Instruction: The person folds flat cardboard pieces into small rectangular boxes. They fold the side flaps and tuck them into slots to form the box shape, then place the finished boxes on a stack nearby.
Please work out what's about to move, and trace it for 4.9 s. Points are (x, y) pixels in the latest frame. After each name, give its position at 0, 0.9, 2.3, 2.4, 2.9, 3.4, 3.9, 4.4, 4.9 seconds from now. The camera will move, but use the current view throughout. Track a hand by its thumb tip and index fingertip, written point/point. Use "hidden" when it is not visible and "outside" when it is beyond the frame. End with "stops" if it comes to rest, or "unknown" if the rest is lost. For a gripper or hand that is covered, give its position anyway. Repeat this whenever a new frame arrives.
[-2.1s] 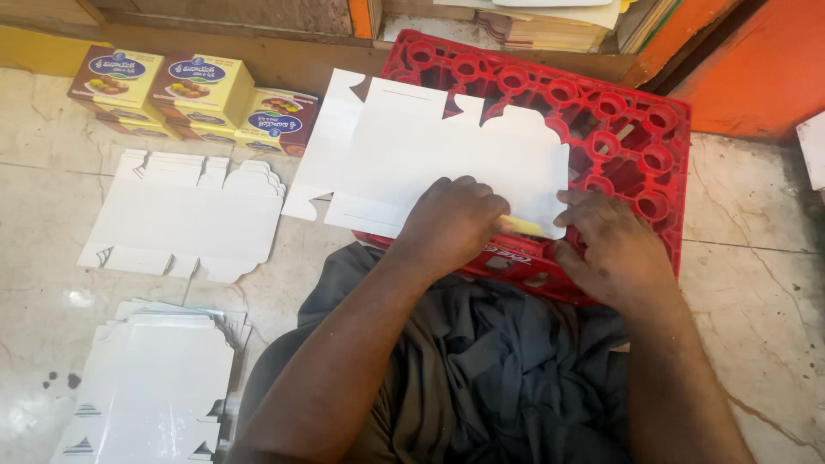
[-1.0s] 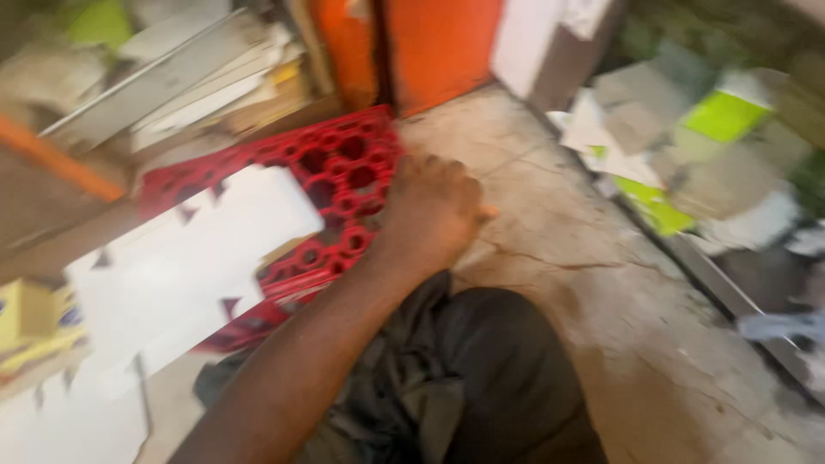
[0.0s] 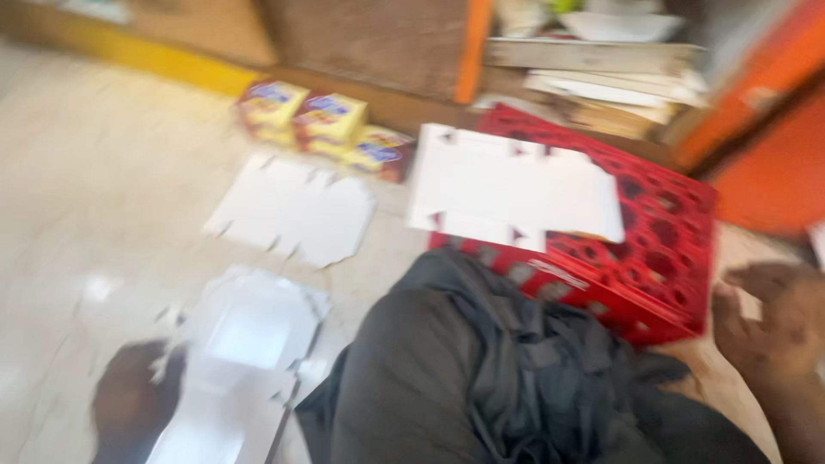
white cardboard box blank with yellow and maroon printed side: (513, 191) (513, 191) (437, 194) (441, 197) (444, 198) (457, 195) (464, 183) stops
left hand: (193, 355)/(181, 354) (186, 351)/(164, 338) (492, 219)/(489, 185) (484, 224)/(482, 191) (480, 232)/(485, 201) (485, 233)/(483, 206) (485, 259)/(486, 234) (479, 221)/(482, 208) (472, 230)/(471, 195)
right hand: (710, 298)/(724, 296) (527, 232)/(533, 219) (476, 276)/(506, 212) (483, 278)/(511, 213) (472, 292)/(494, 222) (476, 292)/(499, 224) (483, 291)/(508, 223) (484, 291)/(510, 226) (482, 296)/(496, 230)

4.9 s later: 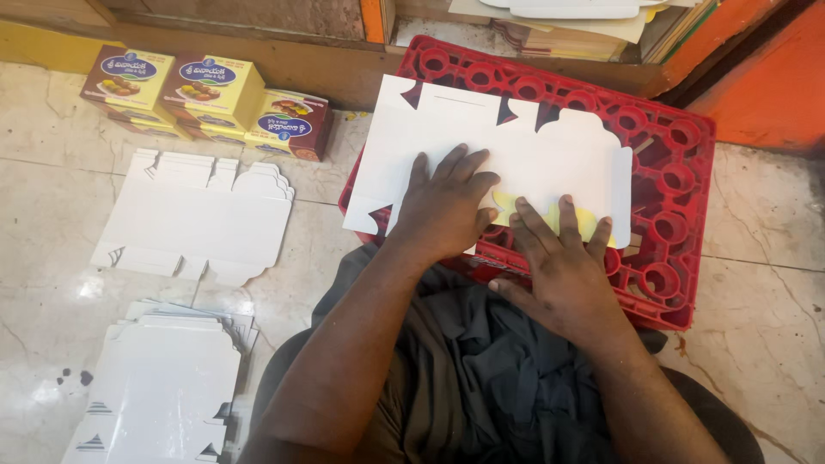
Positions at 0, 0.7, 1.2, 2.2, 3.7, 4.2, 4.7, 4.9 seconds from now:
white cardboard box blank with yellow and maroon printed side: (490, 165) (494, 165) (499, 165) (512, 170) (544, 172) (570, 178) (586, 179) (584, 180)
left hand: (491, 217)/(493, 179) (496, 220)/(495, 187) (493, 214)/(498, 185) (467, 210)/(476, 204) (464, 220)/(455, 151) (476, 237)/(472, 175) (464, 234)/(456, 224) (470, 213)/(461, 195)
right hand: (495, 287)/(518, 219) (479, 275)/(511, 218) (484, 275)/(516, 207) (494, 274)/(514, 216) (474, 280)/(504, 215) (469, 287)/(493, 213) (477, 279)/(506, 208) (477, 281)/(504, 210)

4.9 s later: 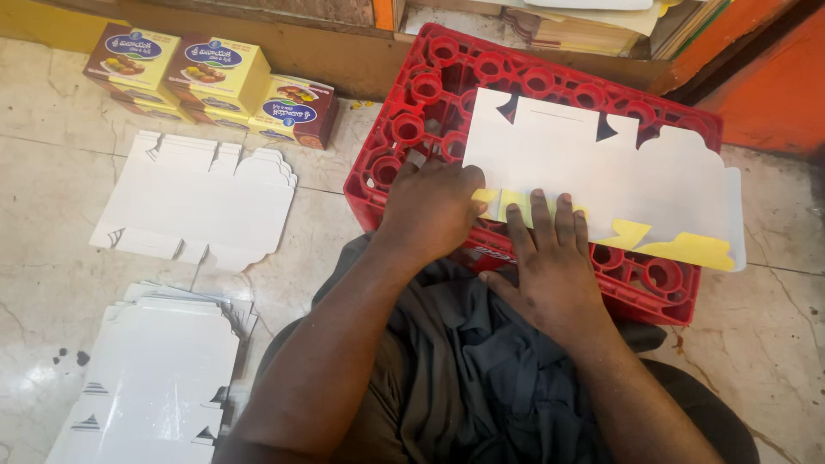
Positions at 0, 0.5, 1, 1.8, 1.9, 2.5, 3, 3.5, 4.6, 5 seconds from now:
white cardboard box blank with yellow and maroon printed side: (601, 178) (608, 181) (609, 182) (604, 180) (600, 180) (593, 190) (611, 199) (590, 211) (592, 192) (590, 191)
left hand: (481, 207)/(473, 189) (484, 205)/(468, 155) (471, 206)/(473, 165) (475, 215)/(485, 193) (475, 203)/(476, 190) (562, 293)/(551, 272) (500, 210)/(516, 180) (470, 220)/(484, 202) (506, 213)/(499, 206) (502, 200)/(504, 158)
right hand: (485, 276)/(516, 206) (485, 276)/(495, 212) (483, 277)/(502, 215) (496, 283)/(522, 237) (503, 280)/(529, 245) (556, 271)/(592, 208) (559, 234)/(583, 208) (567, 237)/(590, 219) (512, 273)/(536, 209) (485, 287)/(517, 210)

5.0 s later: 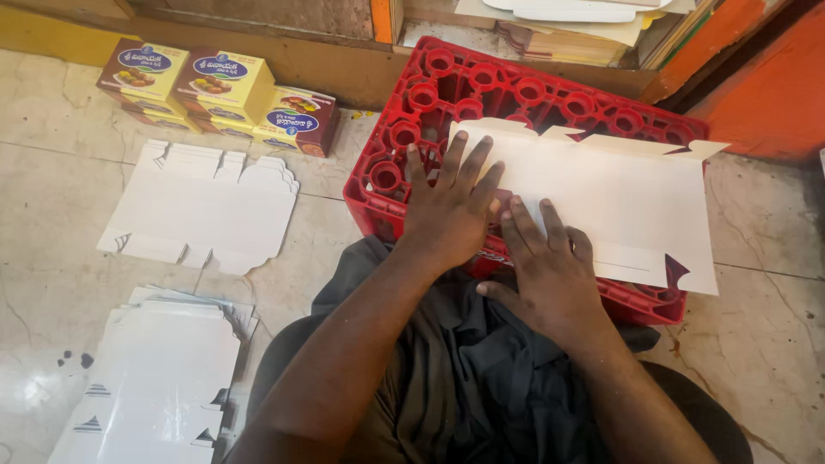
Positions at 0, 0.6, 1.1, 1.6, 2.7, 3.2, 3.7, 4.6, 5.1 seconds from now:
white cardboard box blank with yellow and maroon printed side: (580, 196) (575, 199) (574, 185) (576, 185) (574, 194) (560, 190) (558, 192) (536, 175) (533, 176)
left hand: (495, 206)/(497, 166) (464, 200)/(461, 152) (475, 204)/(477, 164) (474, 208)/(476, 173) (487, 220)/(499, 201) (514, 246)/(494, 207) (509, 250)/(493, 208) (511, 239)/(506, 206) (509, 255)/(504, 207)
right hand: (480, 290)/(510, 215) (479, 283)/(505, 212) (465, 280)/(491, 205) (493, 278)/(519, 204) (535, 245)/(540, 216) (509, 280)/(527, 213) (535, 280)/(546, 218) (581, 237)/(583, 227) (569, 230)/(565, 209)

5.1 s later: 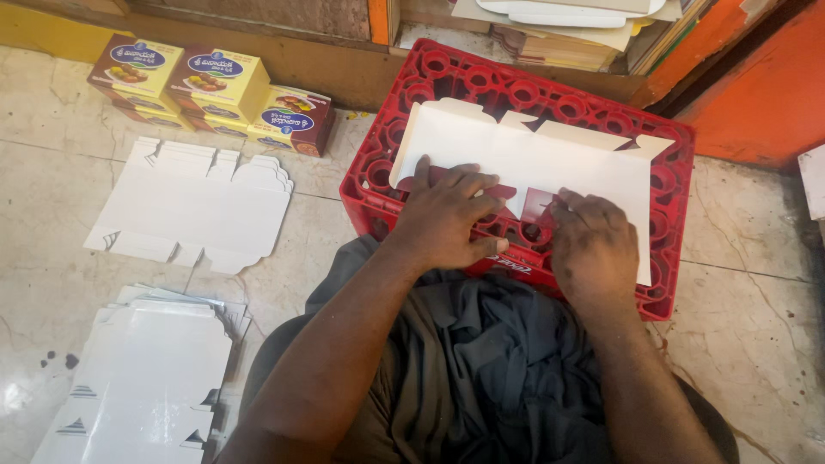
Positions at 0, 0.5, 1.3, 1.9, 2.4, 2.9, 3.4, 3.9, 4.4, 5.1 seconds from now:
white cardboard box blank with yellow and maroon printed side: (525, 175) (523, 176) (521, 172) (467, 172) (467, 171) (469, 168) (478, 174) (477, 171) (470, 196) (621, 209)
left hand: (501, 252)/(496, 206) (509, 270)/(503, 194) (509, 254)/(500, 194) (521, 256)/(513, 204) (523, 262)/(511, 206) (516, 243)/(501, 214) (514, 249)/(507, 208) (398, 130)/(354, 117) (442, 162)/(414, 127) (559, 290)/(584, 218)
right hand: (559, 228)/(555, 208) (503, 276)/(529, 209) (547, 270)/(562, 216) (565, 271)/(571, 233) (564, 228)/(583, 199) (560, 230)/(563, 225) (517, 269)/(550, 252) (522, 255)/(530, 252) (442, 350)/(449, 302) (551, 247)/(629, 163)

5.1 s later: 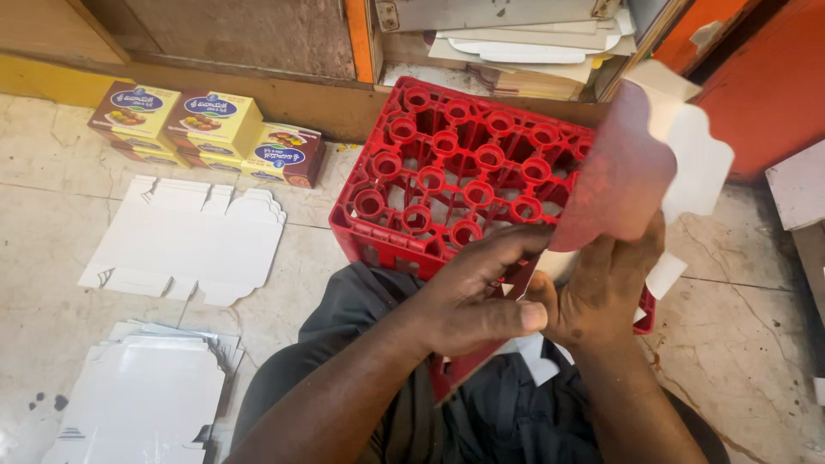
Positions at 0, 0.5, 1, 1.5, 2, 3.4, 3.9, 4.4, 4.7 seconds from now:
white cardboard box blank with yellow and maroon printed side: (586, 238) (602, 262) (589, 259) (586, 240) (577, 252) (467, 219) (476, 227) (481, 231) (456, 224)
left hand: (533, 316)/(556, 247) (542, 331)/(532, 239) (512, 263)/(507, 241) (507, 265)/(504, 238) (544, 293)/(509, 224) (509, 248)/(500, 245) (520, 256)/(492, 228) (404, 186)/(380, 144) (430, 211)/(418, 182)
right hand: (527, 274)/(591, 197) (696, 219)/(667, 237) (665, 195)/(665, 187) (615, 224)/(658, 177) (660, 221)/(654, 246) (566, 282)/(528, 237) (580, 257)/(564, 234) (517, 259)/(537, 210) (575, 299)/(568, 244)

